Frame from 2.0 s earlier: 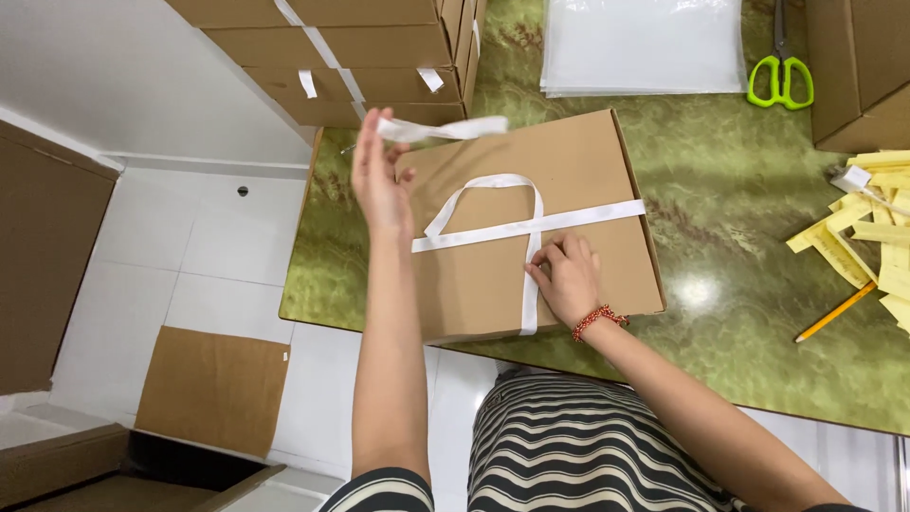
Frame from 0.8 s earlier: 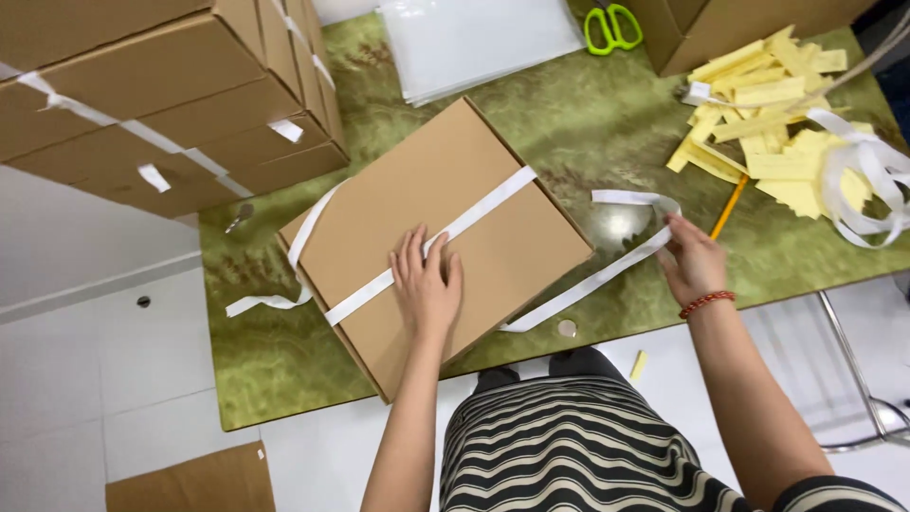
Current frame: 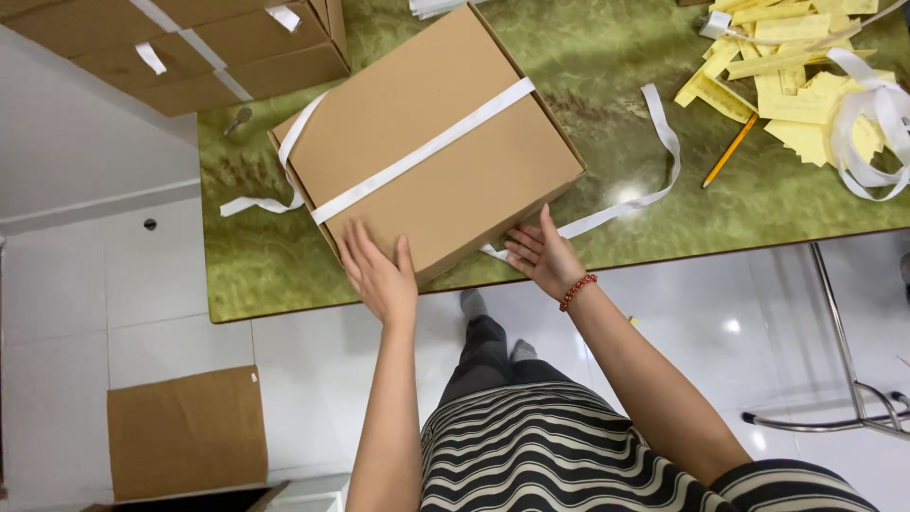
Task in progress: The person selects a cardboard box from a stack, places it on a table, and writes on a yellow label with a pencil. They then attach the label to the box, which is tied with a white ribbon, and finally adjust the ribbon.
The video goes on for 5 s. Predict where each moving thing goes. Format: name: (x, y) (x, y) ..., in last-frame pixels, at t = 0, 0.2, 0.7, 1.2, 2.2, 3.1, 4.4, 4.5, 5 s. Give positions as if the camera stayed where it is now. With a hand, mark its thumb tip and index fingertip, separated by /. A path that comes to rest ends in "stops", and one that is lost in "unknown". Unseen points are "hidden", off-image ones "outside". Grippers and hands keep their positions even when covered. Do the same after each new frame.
flat brown cardboard box: (427, 154) (421, 155) (431, 163) (492, 220) (544, 165) (468, 118) (518, 324) stops
long white ribbon: (424, 151) (424, 151) (424, 151) (476, 185) (328, 248) (346, 215) (605, 368) (597, 418) (665, 447)
left hand: (402, 241)/(359, 221) (398, 256)/(351, 237) (403, 261)/(337, 225) (473, 197)/(458, 198) (213, 196)/(208, 198) (371, 217)/(362, 203) (615, 364)/(619, 349) (632, 374)/(636, 358) (656, 405)/(659, 391)
right hand: (542, 201)/(522, 228) (515, 195)/(514, 226) (480, 184)/(515, 194) (577, 215)/(573, 218) (634, 191)/(631, 182) (564, 170)/(562, 174) (653, 362)/(604, 367) (679, 375)/(617, 375) (747, 455)/(687, 402)

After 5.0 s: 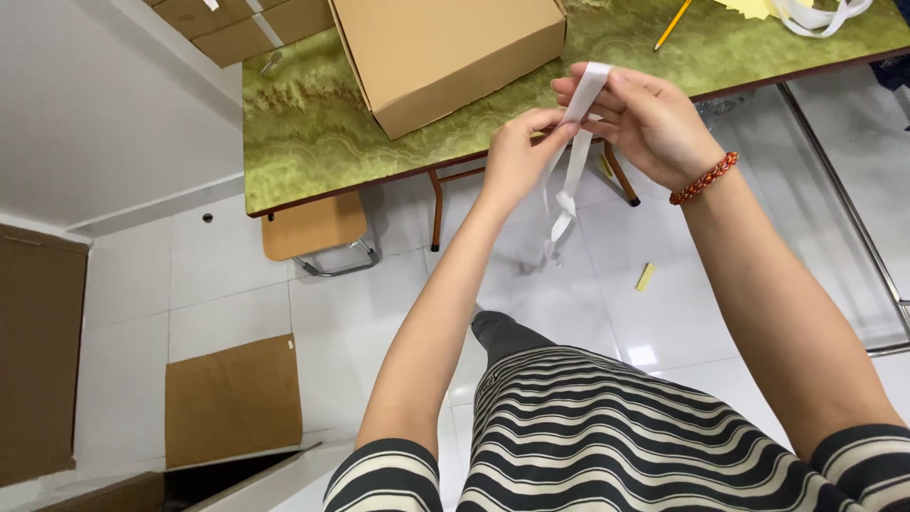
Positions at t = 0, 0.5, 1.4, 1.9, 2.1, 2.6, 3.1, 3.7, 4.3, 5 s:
long white ribbon: (576, 142) (582, 148) (619, 157) (524, 183) (501, 158) (528, 101) (545, 191) (581, 166) (583, 180) (564, 189)
left hand: (574, 128)/(578, 121) (590, 134)/(578, 77) (476, 250)/(472, 259) (475, 108)/(506, 108) (412, 42)/(458, 73) (448, 87)/(484, 58) (524, 183)/(505, 118) (607, 169)/(615, 136) (612, 95)/(650, 96) (484, 115)/(514, 102)
right hand: (611, 77)/(573, 71) (586, 105)/(571, 117) (717, 65)/(719, 65) (572, 121)/(571, 132) (580, 120)/(593, 145) (602, 119)/(615, 141) (553, 98)/(546, 110) (592, 101)/(566, 115) (607, 175)/(555, 216) (602, 211)/(587, 211)

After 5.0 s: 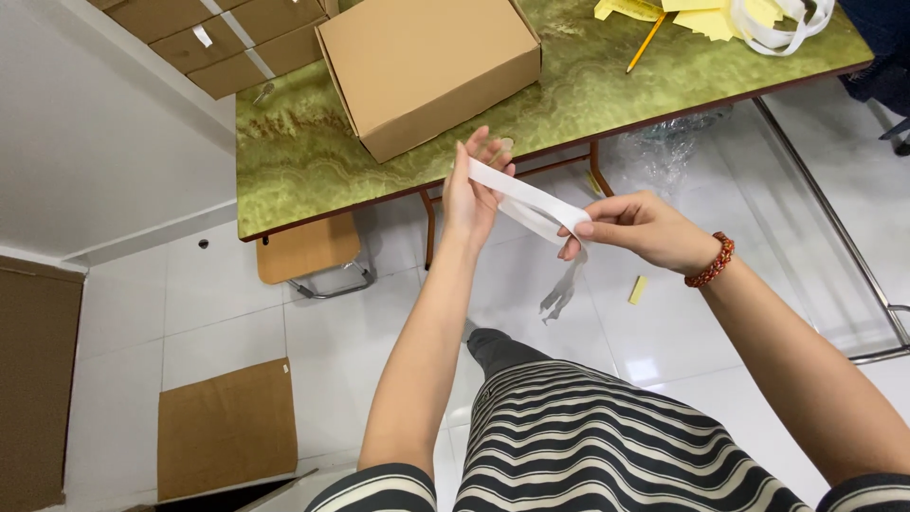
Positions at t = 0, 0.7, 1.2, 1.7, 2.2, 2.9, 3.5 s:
long white ribbon: (537, 210) (588, 165) (555, 206) (522, 201) (568, 204) (671, 135) (820, 24)
left hand: (461, 142)/(489, 129) (616, 206)/(630, 228) (571, 132)/(605, 133) (459, 144)/(483, 141) (506, 182)/(556, 188) (671, 177)/(688, 203) (778, 41)/(772, 48)
right hand: (571, 231)/(557, 231) (594, 98)/(575, 88) (586, 198)/(542, 217) (568, 247)/(557, 249) (569, 191)/(553, 187) (690, 75)/(670, 64) (895, 5)/(882, 17)

